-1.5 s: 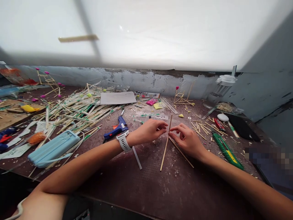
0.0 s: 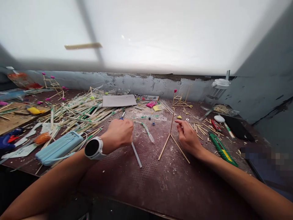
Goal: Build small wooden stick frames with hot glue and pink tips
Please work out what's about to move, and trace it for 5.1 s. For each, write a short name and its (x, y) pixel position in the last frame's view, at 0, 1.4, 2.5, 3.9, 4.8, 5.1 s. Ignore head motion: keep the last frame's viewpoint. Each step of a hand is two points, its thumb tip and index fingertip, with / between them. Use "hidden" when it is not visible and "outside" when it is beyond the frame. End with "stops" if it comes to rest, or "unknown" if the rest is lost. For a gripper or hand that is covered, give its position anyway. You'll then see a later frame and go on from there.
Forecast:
blue hot glue gun: (122, 119) (135, 122) (140, 127) stops
three-legged wooden stick frame: (170, 134) (168, 137) (164, 140) stops
left hand: (128, 132)/(127, 129) (141, 126)/(134, 132) (145, 131)/(144, 135) (145, 129)/(144, 141) (145, 129)/(139, 139) (145, 129)/(138, 140)
right hand: (178, 125)/(173, 123) (166, 133)/(169, 133) (163, 138)/(165, 139) (163, 141)/(163, 140) stops

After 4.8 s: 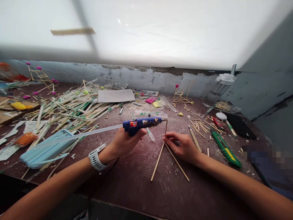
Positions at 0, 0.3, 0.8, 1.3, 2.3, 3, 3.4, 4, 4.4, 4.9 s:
blue hot glue gun: (140, 124) (140, 124) (140, 124) (140, 124) (148, 128) (127, 124) (126, 125) (124, 127) stops
three-legged wooden stick frame: (165, 141) (165, 141) (165, 141) (165, 141) (169, 135) (170, 134) (169, 134) (169, 136) stops
left hand: (146, 128)/(139, 139) (146, 128)/(138, 139) (146, 129)/(138, 140) (146, 128)/(137, 139) (140, 132)/(139, 129) (132, 133)/(121, 123) (128, 136)/(121, 127) (164, 138)/(160, 136) (172, 134)/(170, 134) (172, 134)/(170, 137)
right hand: (164, 140)/(164, 139) (164, 140)/(164, 139) (164, 140)/(164, 139) (165, 140)/(163, 139) (168, 134)/(168, 133) (170, 131)/(170, 130) (169, 131)/(169, 130) (175, 126)/(172, 122) (176, 124)/(177, 123) (178, 123)/(177, 120)

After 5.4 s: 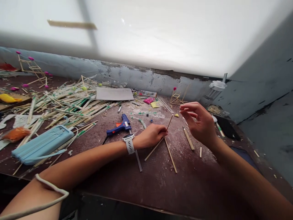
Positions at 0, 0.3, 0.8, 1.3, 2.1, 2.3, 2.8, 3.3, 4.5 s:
left hand: (168, 134)/(167, 137) (168, 134)/(166, 137) (165, 152)/(172, 143) (166, 162)/(173, 143) stops
right hand: (183, 111)/(181, 109) (179, 103)/(175, 102) (184, 104)/(180, 102) (180, 110)/(175, 110) (177, 114)/(173, 115) (176, 115)/(172, 116) (175, 116)/(171, 118) stops

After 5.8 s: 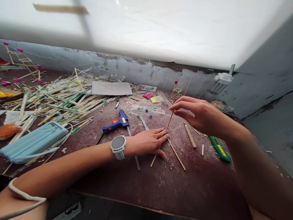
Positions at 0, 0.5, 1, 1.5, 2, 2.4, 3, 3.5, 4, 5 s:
right hand: (175, 112)/(169, 113) (176, 112)/(171, 114) (175, 112)/(171, 114) (175, 112)/(172, 115) (175, 112)/(172, 115) (176, 113)/(171, 114) (184, 106)/(177, 107) (176, 118)/(172, 115) (166, 130)/(165, 126) (167, 130)/(168, 130)

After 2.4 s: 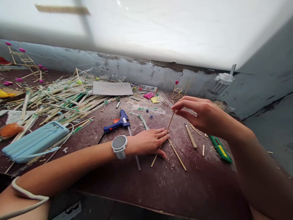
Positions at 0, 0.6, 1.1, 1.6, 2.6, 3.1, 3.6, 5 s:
three-legged wooden stick frame: (167, 134) (166, 134) (167, 134) (167, 135) (168, 132) (170, 128) stops
left hand: (166, 159)/(171, 136) (166, 159)/(170, 136) (166, 159)/(169, 136) (166, 159)/(171, 136) (165, 158)/(174, 139) (167, 152)/(169, 132) (166, 151)/(169, 133) unknown
right hand: (177, 113)/(172, 114) (185, 106)/(178, 107) (176, 118)/(173, 115) (167, 130)/(165, 126) (168, 130)/(168, 130) (170, 124)/(170, 124) (170, 126)/(169, 127) (173, 122)/(173, 118)

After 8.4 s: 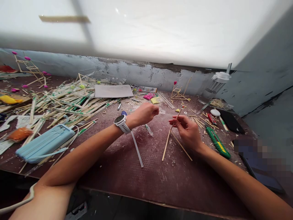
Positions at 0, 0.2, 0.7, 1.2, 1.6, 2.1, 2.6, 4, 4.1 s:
left hand: (156, 113)/(157, 117) (145, 113)/(147, 117) (155, 117)/(162, 107) (176, 119)/(177, 111) (174, 117)/(173, 117) (176, 116)/(172, 115) (171, 106)/(166, 106) (162, 119)/(170, 124) (163, 118)/(166, 123)

